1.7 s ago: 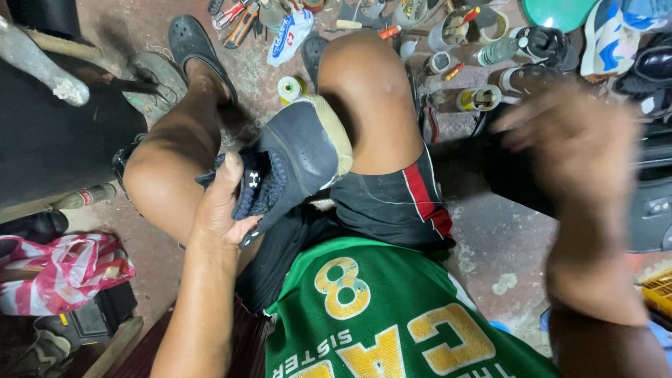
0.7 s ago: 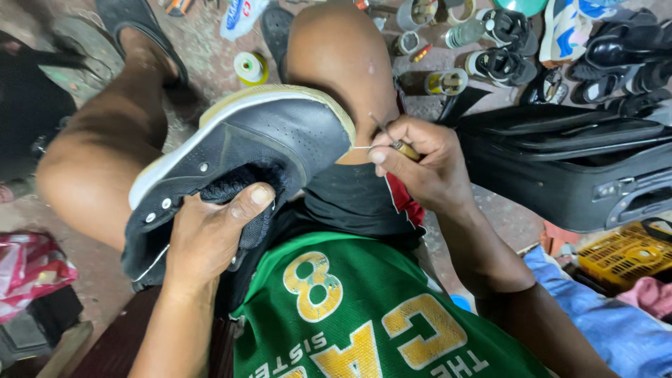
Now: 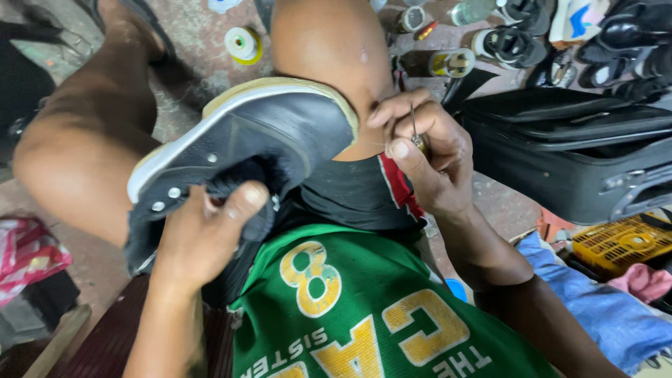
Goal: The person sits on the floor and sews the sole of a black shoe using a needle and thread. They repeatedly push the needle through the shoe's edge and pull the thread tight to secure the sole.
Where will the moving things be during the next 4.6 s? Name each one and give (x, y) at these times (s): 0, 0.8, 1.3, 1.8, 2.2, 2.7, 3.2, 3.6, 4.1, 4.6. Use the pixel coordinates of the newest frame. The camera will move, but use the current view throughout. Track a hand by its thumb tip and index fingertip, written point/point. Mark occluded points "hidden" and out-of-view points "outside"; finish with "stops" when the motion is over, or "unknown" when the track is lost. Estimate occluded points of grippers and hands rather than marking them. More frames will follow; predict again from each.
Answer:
black sneaker with white and tan sole: (247, 163) (267, 180) (259, 195) (268, 188) (264, 190) (266, 189) (265, 179) stops
stitching awl with wooden handle: (418, 139) (431, 127) (430, 137) (428, 148) (432, 189) (421, 166) (410, 135) (410, 159) (414, 147) (412, 151)
white sewing thread: (370, 146) (363, 183) (377, 177) (374, 184) (378, 185) (238, 201) (275, 196) (360, 185) (162, 231) (129, 232)
left hand: (266, 191)/(244, 166) (189, 271)/(136, 253) (185, 257)/(181, 247) (207, 236)/(181, 254) (232, 250)/(214, 259) (360, 200)/(345, 158) (368, 193)/(353, 136) (299, 231)/(281, 182) (72, 282)/(48, 277) (278, 234)/(259, 157)
right hand: (398, 141)/(401, 144) (429, 115)/(430, 129) (418, 134)/(415, 138) (404, 154)/(407, 159) (400, 189)/(403, 188) (418, 150)/(415, 164) (386, 133)/(391, 147) (362, 157)/(389, 161) (380, 143)/(393, 151) (379, 148)/(390, 156)

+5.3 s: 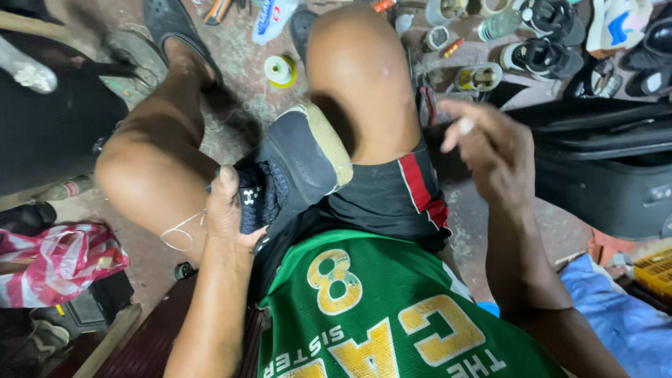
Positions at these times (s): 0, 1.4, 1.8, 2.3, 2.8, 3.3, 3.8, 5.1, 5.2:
black sneaker with white and tan sole: (281, 170) (287, 173) (289, 165) (294, 168) (286, 167) (258, 178) (237, 175) (237, 155) (246, 152)
stitching awl with wooden handle: hidden (383, 156) (389, 155) (397, 153) (404, 152) (427, 145) stops
white sewing thread: (183, 231) (183, 231) (183, 231) (183, 231) (183, 231) (167, 232) (139, 246) (224, 196) (233, 194)
left hand: (224, 172)/(259, 164) (267, 191)/(279, 154) (294, 198)/(295, 148) (310, 201)/(306, 143) (271, 206)/(275, 182) (223, 244)/(181, 220) (89, 261)/(55, 247) (223, 212)/(214, 204) (227, 211)/(217, 208)
right hand: (467, 121)/(447, 109) (411, 172)/(383, 148) (425, 171)/(391, 145) (405, 163)/(393, 150) (389, 152)/(391, 143) (259, 218)/(242, 155) (277, 175)/(242, 138) (273, 170)/(243, 133) (277, 167)/(247, 130)

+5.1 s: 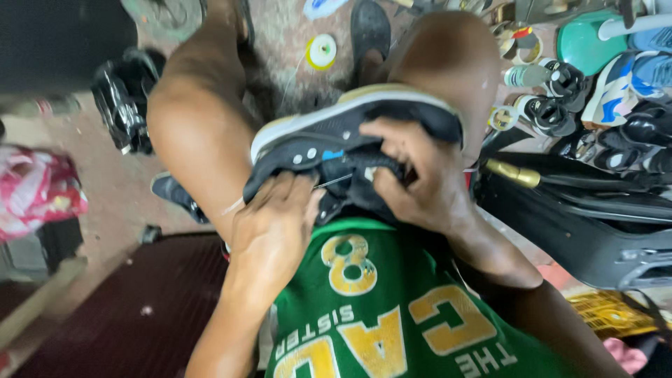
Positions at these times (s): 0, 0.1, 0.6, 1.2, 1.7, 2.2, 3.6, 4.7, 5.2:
black sneaker with white and tan sole: (352, 145) (360, 144) (375, 136) (342, 161) (337, 156) (340, 155) (335, 126) (334, 127) (349, 129)
stitching awl with wooden handle: (506, 170) (506, 170) (506, 170) (489, 182) (447, 169) hidden hidden hidden (475, 153)
white sewing thread: (331, 182) (337, 183) (466, 172) (445, 182) (421, 177) (414, 177) (424, 161) (435, 159) (455, 144)
left hand: (319, 196)/(309, 185) (322, 196)/(311, 190) (329, 195)/(330, 195) (335, 185)/(341, 169) (333, 178)/(338, 164) (333, 168)/(339, 156) (330, 152)/(336, 145) (325, 155)/(329, 147) (349, 186)/(342, 167)
right hand: (378, 167)/(371, 127) (383, 166)/(375, 125) (380, 182)/(371, 138) (480, 195)/(502, 146) (477, 176)/(483, 173) (461, 175)/(467, 169) (475, 148)/(479, 134) (457, 146)/(498, 146) (485, 156)/(528, 160)

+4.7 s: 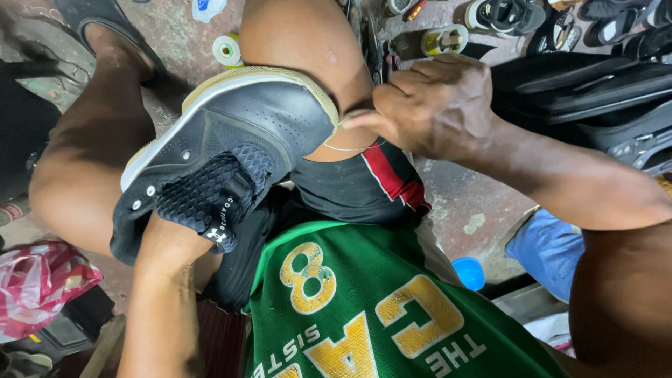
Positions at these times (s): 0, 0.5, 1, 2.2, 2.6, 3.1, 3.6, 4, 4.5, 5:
black sneaker with white and tan sole: (223, 155) (221, 161) (227, 152) (179, 182) (187, 160) (203, 155) (171, 169) (184, 162) (205, 160) (213, 163)
stitching awl with wooden handle: hidden (398, 117) hidden hidden hidden (416, 136) (413, 135) (410, 134) (407, 133) (356, 135)
white sewing thread: (344, 147) (360, 123) (370, 142) (382, 125) (311, 125) (352, 153) (413, 74) (343, 148) (362, 133) (342, 142)
left hand: (225, 189)/(227, 178) (207, 244)/(196, 223) (354, 139)/(354, 126) (298, 122)/(301, 90) (294, 124)/(317, 80) (359, 163)/(367, 63) (345, 171)/(323, 68) (355, 171)/(328, 55) (161, 220)/(134, 202) (182, 227)/(177, 232)
right hand: (352, 130)/(396, 113) (392, 128)/(442, 113) (374, 166)/(409, 137) (453, 100)/(450, 108) (409, 127)/(417, 74) (370, 143)/(373, 136) outside (495, 56)/(495, 27) (405, 118)/(384, 85) (308, 147)/(322, 85)

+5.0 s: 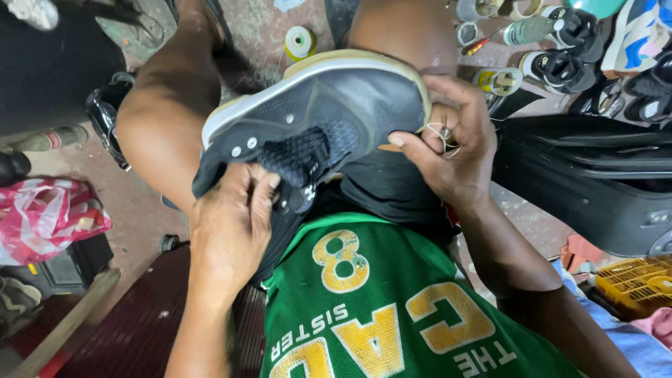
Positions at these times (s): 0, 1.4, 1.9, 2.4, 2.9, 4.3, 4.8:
black sneaker with white and tan sole: (315, 128) (319, 127) (321, 131) (317, 134) (329, 130) (334, 121) (335, 121)
stitching awl with wooden handle: (445, 133) (446, 132) (493, 144) (509, 143) (462, 141) (503, 168) (488, 159)
white sewing thread: (437, 134) (433, 128) (430, 134) (441, 134) (548, 102) (479, 99) (479, 99)
left hand: (274, 177)/(264, 181) (277, 179)/(261, 185) (294, 155)/(304, 148) (282, 156)/(295, 151) (305, 164)/(301, 142) (276, 109)/(297, 107) (284, 112)/(309, 96)
right hand: (394, 136)/(431, 83) (395, 137)/(433, 81) (433, 175)/(469, 87) (476, 136)/(479, 144) (436, 127)/(444, 140) (477, 150)/(470, 129) (462, 144)/(453, 120)

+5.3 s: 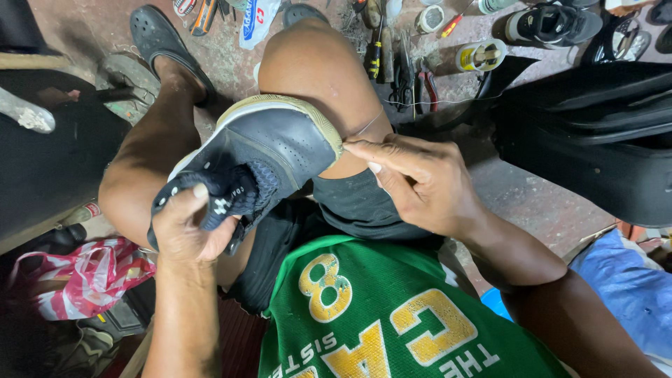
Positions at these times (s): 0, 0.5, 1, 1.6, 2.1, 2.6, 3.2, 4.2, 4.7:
stitching awl with wooden handle: hidden hidden hidden (379, 149) (373, 140) (401, 141) (340, 153) hidden hidden
white sewing thread: (394, 104) (394, 104) (394, 104) (394, 104) (394, 104) (224, 254) (167, 268) (351, 158) (439, 106)
left hand: (202, 194)/(221, 173) (239, 207)/(252, 145) (255, 203)/(264, 139) (182, 267)/(207, 246) (142, 299)/(115, 299) (197, 288)/(192, 288) (246, 213)/(251, 200) (241, 199)/(243, 179) (243, 198)/(246, 181)
right hand: (377, 166)/(351, 140) (388, 179)/(360, 143) (371, 167)/(357, 144) (353, 147)/(359, 144) (347, 143)/(347, 133) (378, 149)/(369, 132) (368, 156)/(354, 155) (370, 168)/(350, 145) (360, 171)/(351, 154)

